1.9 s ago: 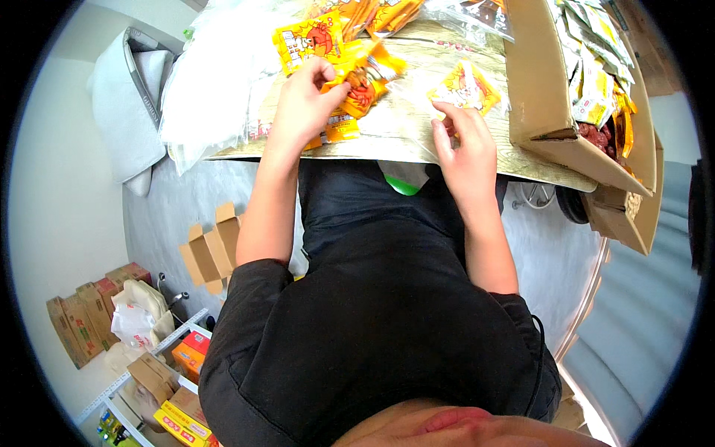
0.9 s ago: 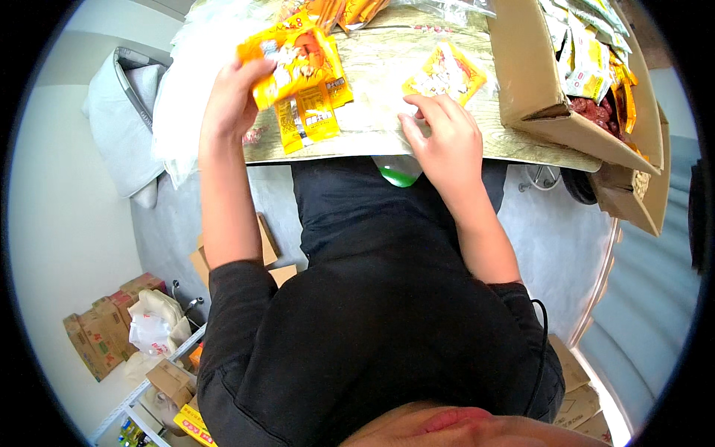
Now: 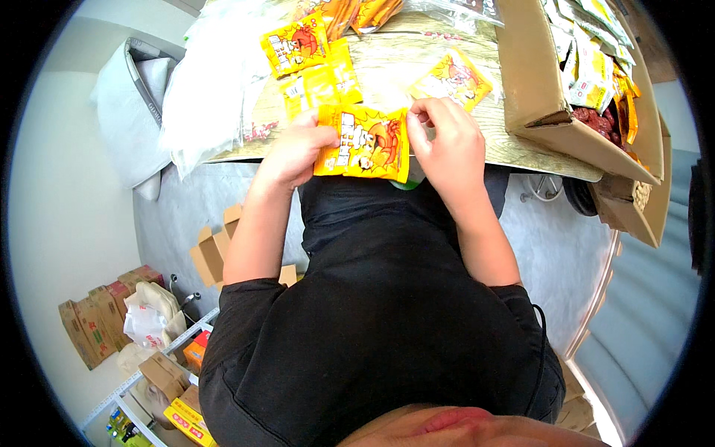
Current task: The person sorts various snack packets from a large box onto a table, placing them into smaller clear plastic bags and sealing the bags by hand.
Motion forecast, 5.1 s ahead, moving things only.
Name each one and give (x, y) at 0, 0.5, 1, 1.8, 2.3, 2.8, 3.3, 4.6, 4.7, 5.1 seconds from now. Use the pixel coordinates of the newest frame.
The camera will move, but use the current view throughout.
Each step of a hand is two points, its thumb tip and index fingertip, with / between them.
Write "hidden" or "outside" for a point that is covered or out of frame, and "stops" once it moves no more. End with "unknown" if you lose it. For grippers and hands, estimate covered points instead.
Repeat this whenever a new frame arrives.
yellow snack packet: (362, 143) (349, 150) (374, 116) (392, 112) (438, 79) (440, 73) stops
yellow snack packet: (296, 46) (296, 46) (296, 46) (296, 46) (296, 46) (296, 46) (295, 45) (368, 126) (368, 127) (394, 92)
clear plastic zip bag: (445, 92) (440, 94) (443, 84) (430, 91) (434, 82) (430, 82) (423, 85) (425, 83) (424, 83) (419, 80)
left hand: (341, 140)/(358, 112) (328, 146)/(346, 113) (364, 125)/(364, 91) (379, 128)/(383, 98) (420, 78)/(434, 75) (415, 94)/(431, 81) (270, 76)/(267, 68) (359, 133)/(363, 109) (357, 134)/(361, 110) (362, 103)/(388, 91)
right hand: (412, 118)/(418, 115) (414, 117)/(420, 114) (415, 117)/(421, 111) (407, 132)/(414, 126) (416, 128)/(422, 115) (425, 128)/(418, 101) (416, 129)/(411, 110) (397, 120)/(396, 102) (394, 126)/(388, 106) (390, 129)/(384, 106)

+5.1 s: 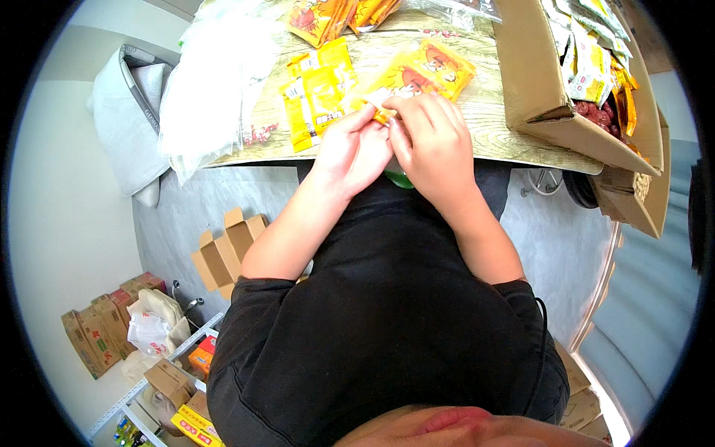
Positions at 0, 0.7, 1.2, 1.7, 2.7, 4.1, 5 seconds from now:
yellow snack packet: (397, 91) (440, 68) (440, 68) (440, 68) (440, 68) hidden hidden
yellow snack packet: (314, 108) (314, 108) (318, 122) (315, 140) (382, 122) (420, 80) hidden
clear plastic zip bag: (422, 78) (428, 80) (425, 82) (425, 82) (426, 80) (417, 86) (445, 78)
left hand: (365, 102)/(390, 90) (395, 104)/(409, 92) (338, 159)/(318, 103) (287, 138)/(297, 127) (377, 132)/(380, 97) (409, 93)/(414, 81) (322, 46)/(388, 17)
right hand: (394, 127)/(388, 105) (399, 124)/(400, 104) (409, 123)/(407, 103) (407, 118)/(405, 100) (402, 122)/(392, 106) (405, 140)/(401, 123) (494, 37)/(495, 7)

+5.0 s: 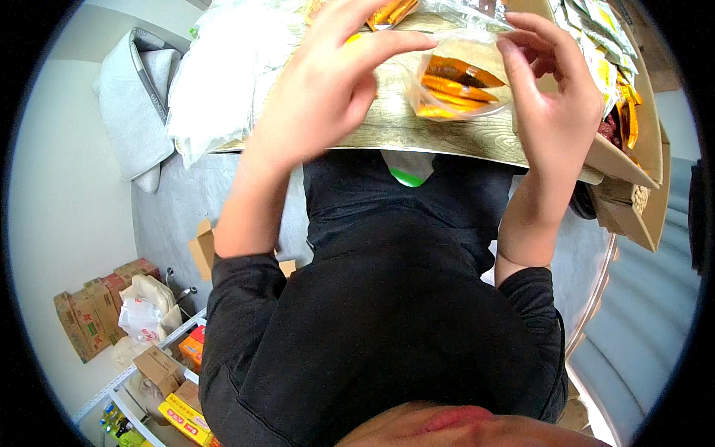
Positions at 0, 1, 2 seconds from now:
clear plastic zip bag: (460, 78) (448, 93) (452, 98)
left hand: (345, 39)/(411, 17) (408, 65)/outside (429, 73)/(440, 63)
right hand: (507, 44)/(510, 16) (526, 100)/(537, 71) (494, 88)/(504, 50)

